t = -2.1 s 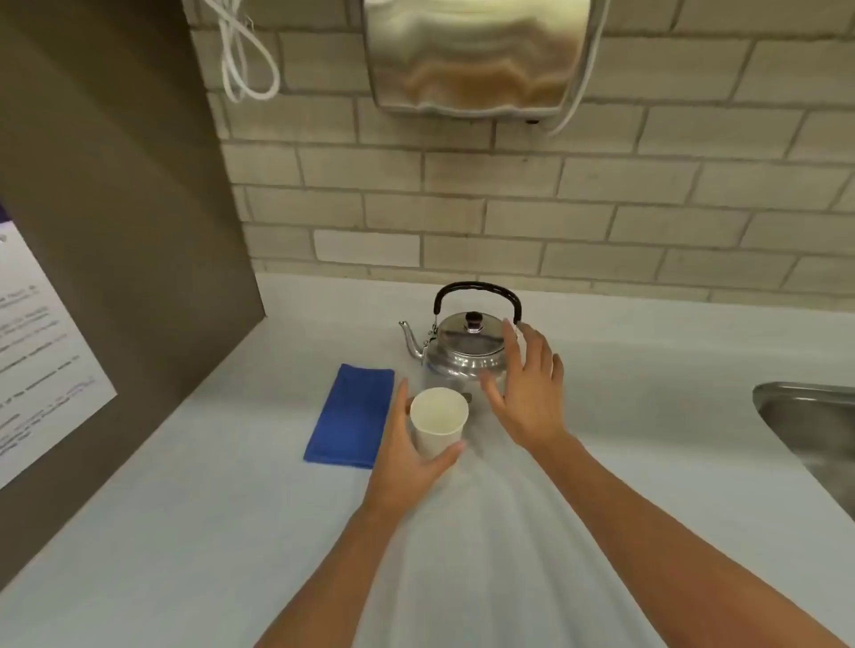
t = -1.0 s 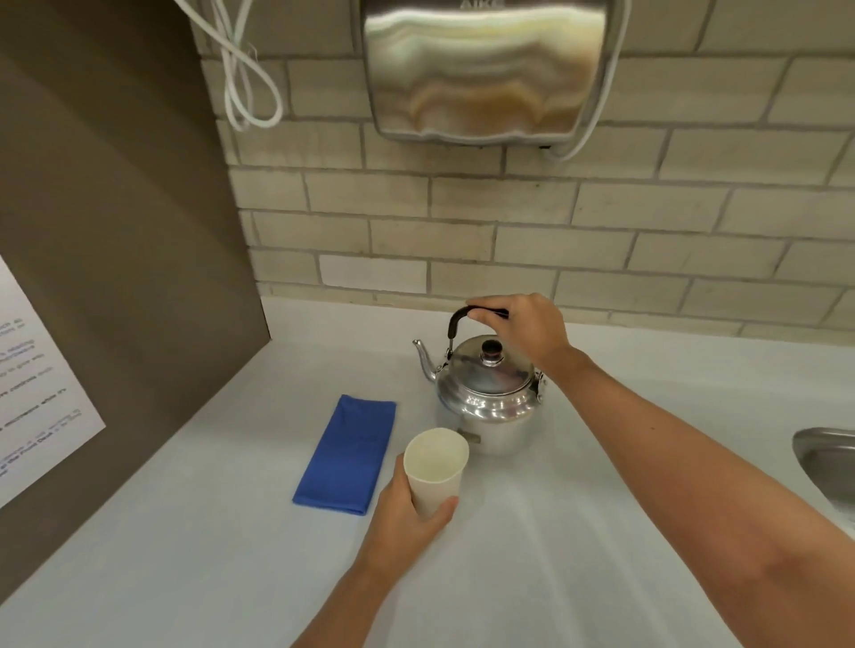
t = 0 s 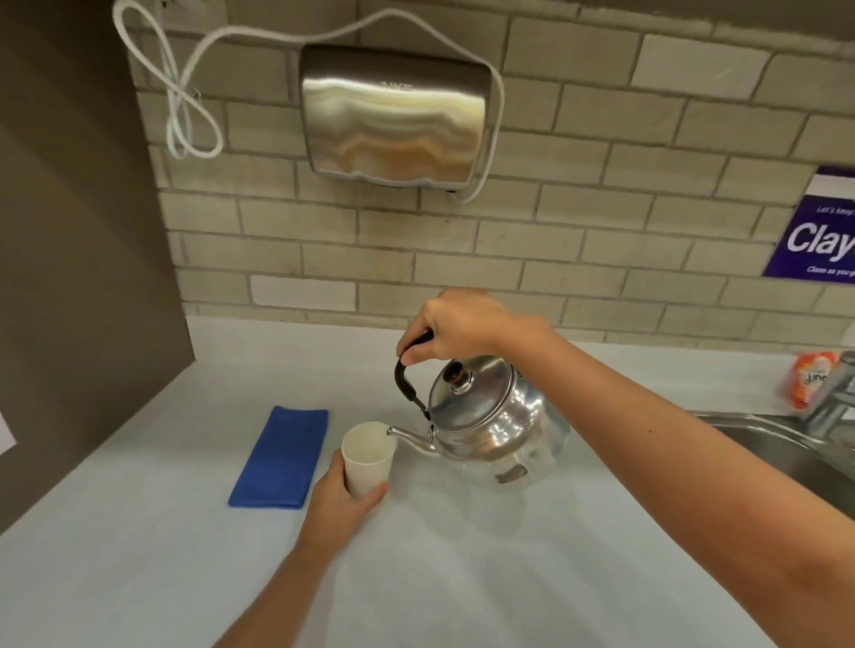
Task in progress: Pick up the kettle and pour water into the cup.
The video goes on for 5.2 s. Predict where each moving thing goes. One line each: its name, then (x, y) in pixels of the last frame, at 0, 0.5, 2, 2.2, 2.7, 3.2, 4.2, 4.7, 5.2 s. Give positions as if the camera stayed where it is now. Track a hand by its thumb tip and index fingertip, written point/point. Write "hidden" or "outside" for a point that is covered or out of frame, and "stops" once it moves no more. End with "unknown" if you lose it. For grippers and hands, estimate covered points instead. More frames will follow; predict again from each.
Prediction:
silver kettle with black handle: (492, 421) (495, 416) (502, 412) (504, 413) (504, 412) (504, 412) (495, 408) (434, 394) (405, 406)
right hand: (399, 357)/(396, 351) (399, 356)/(396, 349) (404, 357)/(402, 351) (405, 356)/(403, 349) (404, 356)/(402, 348) (403, 357)/(401, 349) (406, 346)/(402, 342) (401, 318)/(401, 313) (384, 332)/(384, 330)

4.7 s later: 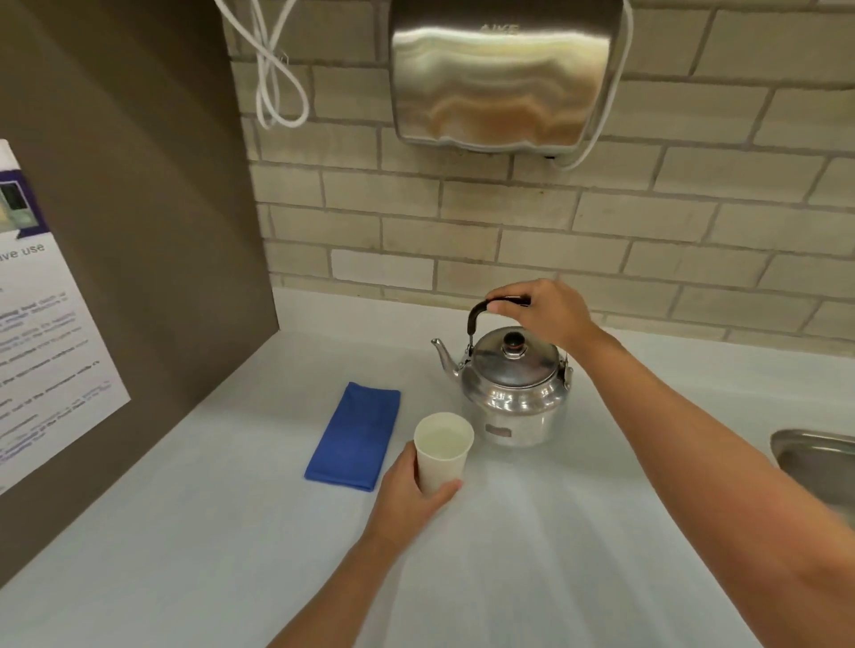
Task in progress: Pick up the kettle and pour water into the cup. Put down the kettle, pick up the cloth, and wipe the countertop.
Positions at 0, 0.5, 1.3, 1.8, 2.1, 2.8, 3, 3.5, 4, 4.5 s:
silver kettle with black handle: (514, 387) (481, 395) stops
folded blue cloth: (355, 436) (355, 436) (355, 436) (361, 455) (284, 509) (272, 565) (353, 596) (428, 615) (609, 488) (607, 500)
left hand: (463, 483)/(438, 439) (462, 482)/(438, 437) (385, 463)/(384, 422) (389, 443)/(388, 415) (308, 497)/(315, 459) (299, 550)/(294, 502) (380, 574)/(361, 523) (463, 592)/(424, 544) (633, 474)/(603, 440) (635, 486)/(617, 450)
right hand: (485, 303)/(484, 297) (464, 315)/(463, 313) (525, 450)/(536, 411) (515, 497)/(523, 467) (519, 498)/(525, 471) (533, 537)/(550, 499) (572, 545)/(583, 506) (658, 527)/(650, 498) (688, 505)/(686, 478) (687, 505)/(678, 475)

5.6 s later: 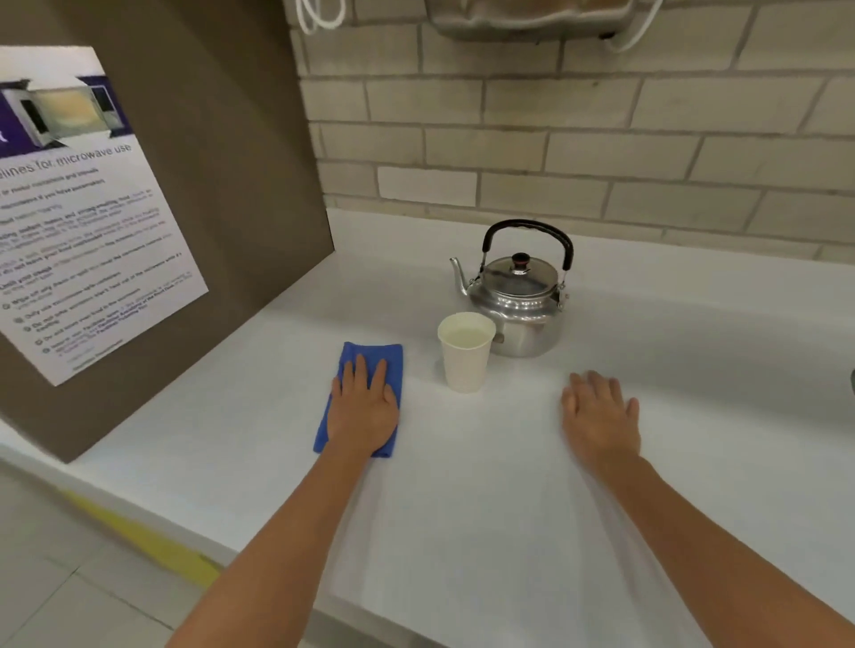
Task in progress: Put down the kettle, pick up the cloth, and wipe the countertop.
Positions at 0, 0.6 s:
folded blue cloth: (362, 398) (365, 312)
left hand: (384, 385)/(376, 355) (381, 303)/(380, 284)
right hand: (570, 390)/(574, 374) (575, 363)/(579, 354)

